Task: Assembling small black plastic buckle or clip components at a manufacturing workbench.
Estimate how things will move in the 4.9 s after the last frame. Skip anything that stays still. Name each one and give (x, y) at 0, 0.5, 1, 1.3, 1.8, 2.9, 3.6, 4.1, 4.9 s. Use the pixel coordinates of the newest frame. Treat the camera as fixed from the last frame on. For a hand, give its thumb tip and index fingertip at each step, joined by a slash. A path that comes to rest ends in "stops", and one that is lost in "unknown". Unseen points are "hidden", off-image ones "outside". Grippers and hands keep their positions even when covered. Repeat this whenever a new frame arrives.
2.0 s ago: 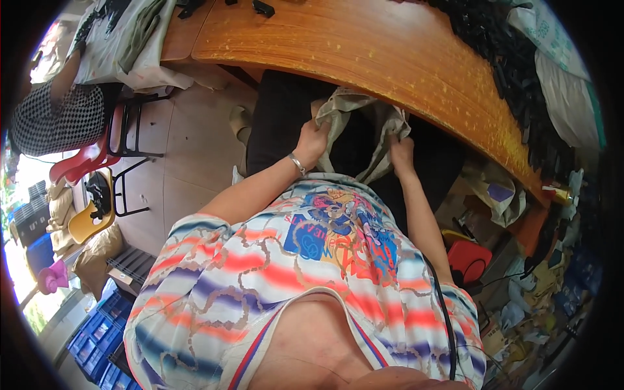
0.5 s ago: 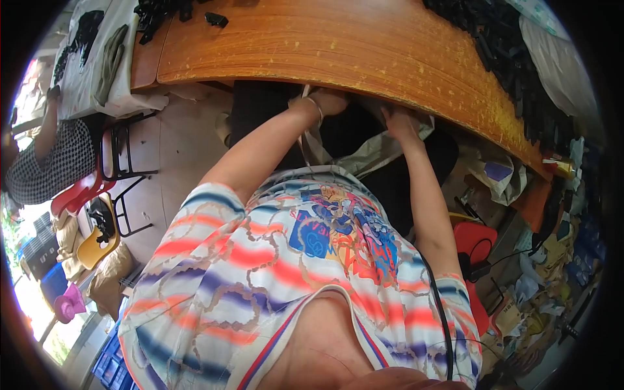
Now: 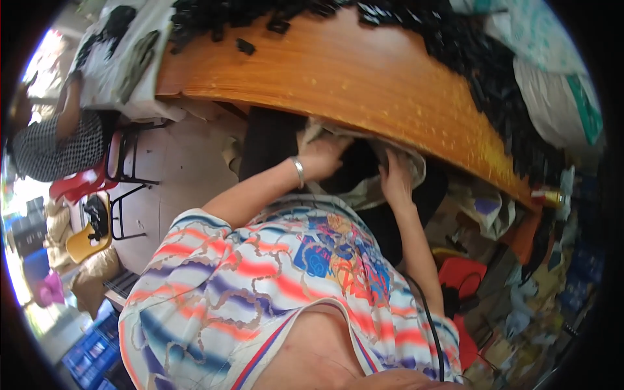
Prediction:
black plastic buckle frame: hidden hidden hidden (351, 43) (350, 46) (360, 75) (367, 84) (362, 88) (351, 85)
black plastic buckle insert: hidden hidden hidden hidden hidden (407, 50) (397, 91) (388, 89) (356, 87)
black plastic buckle frame: hidden hidden (335, 39) (363, 54) stops
left hand: (341, 163)/(348, 141) (275, 47)/(254, 18) (336, 51)/(333, 22) (339, 56)/(340, 30) (327, 65)/(338, 52) (352, 74)/(354, 66) (369, 101)/(360, 72) (356, 89)/(365, 65) (352, 91)/(359, 54)
right hand: (382, 165)/(388, 145) (372, 169)/(371, 154) (366, 173)/(364, 161) (387, 153)/(384, 144) (465, 77)/(471, 62) (404, 54)/(412, 43) (396, 96)/(400, 87) (388, 97)/(390, 84) (368, 100)/(363, 81)

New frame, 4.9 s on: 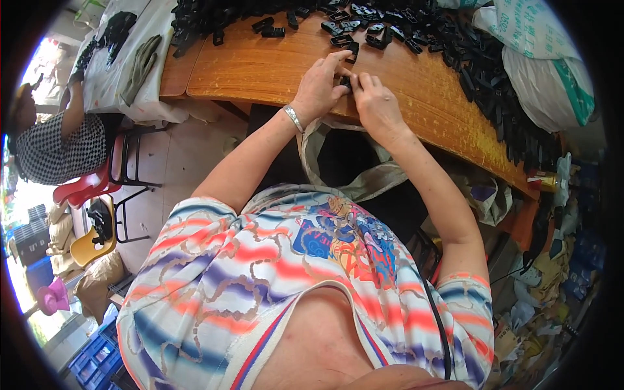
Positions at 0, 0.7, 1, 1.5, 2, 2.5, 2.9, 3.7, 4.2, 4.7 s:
black plastic buckle frame: (352, 52) (357, 50) (359, 81) (358, 80) (349, 81) (343, 137) hidden hidden hidden hidden
black plastic buckle insert: hidden hidden (392, 35) (389, 65) (355, 81) (347, 140) hidden hidden hidden hidden
black plastic buckle frame: (341, 41) (341, 41) (341, 41) (341, 41) (341, 41) (346, 44) (354, 60) (351, 65) (355, 81) hidden
black plastic buckle insert: hidden hidden hidden hidden (377, 43) (377, 43) (379, 44) (359, 64) (359, 82) hidden
black plastic buckle frame: hidden hidden hidden (333, 31) (333, 31) (333, 31) (333, 31) (333, 31) (333, 31) (344, 49)
left hand: (345, 88)/(350, 53) (360, 63)/(351, 49) (352, 87)/(356, 74) (348, 85)/(348, 72) (349, 86)/(348, 75) (337, 55)/(336, 44) (348, 66)/(347, 54) (349, 70)/(348, 60) (336, 62)/(346, 55) (341, 45)/(341, 42)
right hand: (361, 96)/(356, 78) (372, 114)/(367, 105) (397, 43)/(387, 37) (388, 70)/(390, 61) (362, 90)/(359, 78) (352, 144)/(351, 129) (383, 60)/(385, 52) (365, 64)/(359, 54) (366, 88)/(359, 72) (381, 89)/(380, 85)

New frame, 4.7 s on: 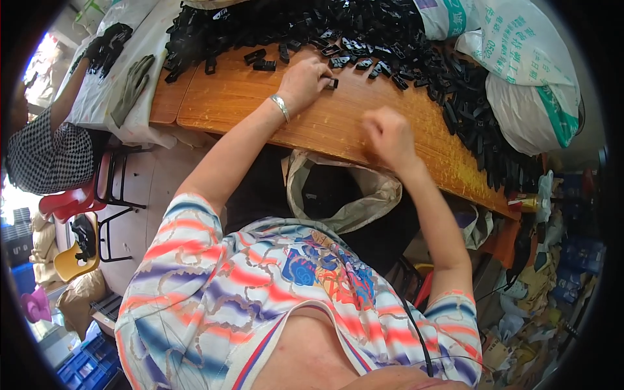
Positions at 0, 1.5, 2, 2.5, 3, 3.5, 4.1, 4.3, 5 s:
black plastic buckle frame: (331, 83) (326, 99) (324, 100) (328, 158) hidden hidden hidden hidden hidden
black plastic buckle insert: hidden (339, 100) (331, 101) (334, 158) hidden hidden hidden hidden hidden
black plastic buckle frame: hidden hidden hidden hidden (345, 78) (339, 86) (332, 85) (330, 85) (340, 100)
black plastic buckle insert: hidden hidden hidden hidden (362, 69) (349, 86) (345, 85) (342, 87) (345, 102)
left hand: (328, 78)/(328, 74) (325, 106)/(324, 94) (327, 105)/(325, 94) (327, 81)/(328, 73) (338, 83)/(334, 77) (335, 92)/(329, 81) (330, 92)/(327, 82) (331, 91)/(328, 81) (324, 93)/(325, 77)
right hand: (365, 123)/(364, 119) (346, 102)/(345, 97) (343, 109)/(339, 97) (339, 163)/(341, 151) (372, 70)/(365, 64) (355, 90)/(369, 92) (346, 90)/(345, 78) (344, 91)/(339, 79) (346, 106)/(341, 96)

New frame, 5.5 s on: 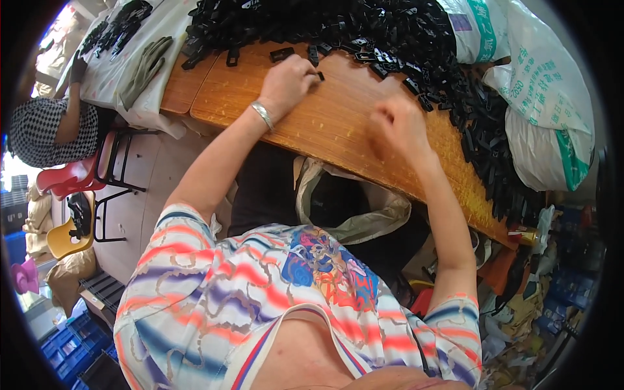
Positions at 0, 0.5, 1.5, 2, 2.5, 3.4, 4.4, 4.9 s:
black plastic buckle frame: (316, 76) (349, 97) (343, 96) (356, 160) hidden hidden hidden hidden
black plastic buckle insert: hidden (370, 86) (350, 98) (362, 160) hidden hidden hidden hidden
black plastic buckle frame: (313, 56) (313, 56) (313, 56) (322, 48) (346, 85) (360, 99) (360, 100) (365, 100)
black plastic buckle insert: hidden hidden (410, 86) (410, 86) (421, 101) (372, 100) stops
left hand: (313, 75)/(311, 72) (348, 101)/(349, 91) (344, 103)/(345, 91) (312, 63)/(324, 57) (339, 91)/(340, 82) (355, 104)/(356, 91) (357, 105)/(356, 92) (363, 96)/(355, 90)
right hand: (375, 117)/(375, 109) (374, 88)/(368, 78) (359, 102)/(352, 93) (363, 164)/(362, 150) (421, 104)/(424, 96) (370, 105)/(371, 94) stops

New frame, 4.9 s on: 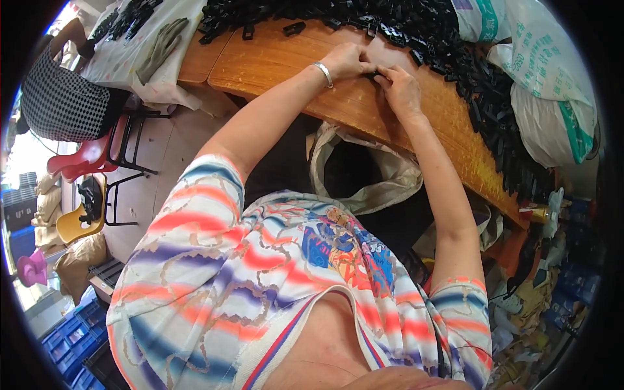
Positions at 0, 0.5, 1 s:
black plastic buckle frame: (374, 73) (380, 91) (383, 130)
black plastic buckle insert: (378, 75) (384, 93) (386, 128)
black plastic buckle frame: (293, 28) (293, 28) (340, 42)
left hand: (372, 68)/(365, 63) (360, 63)/(355, 58) (336, 49)/(336, 41)
right hand: (376, 75)/(375, 67) (382, 98)/(383, 87) (416, 63)/(418, 56)

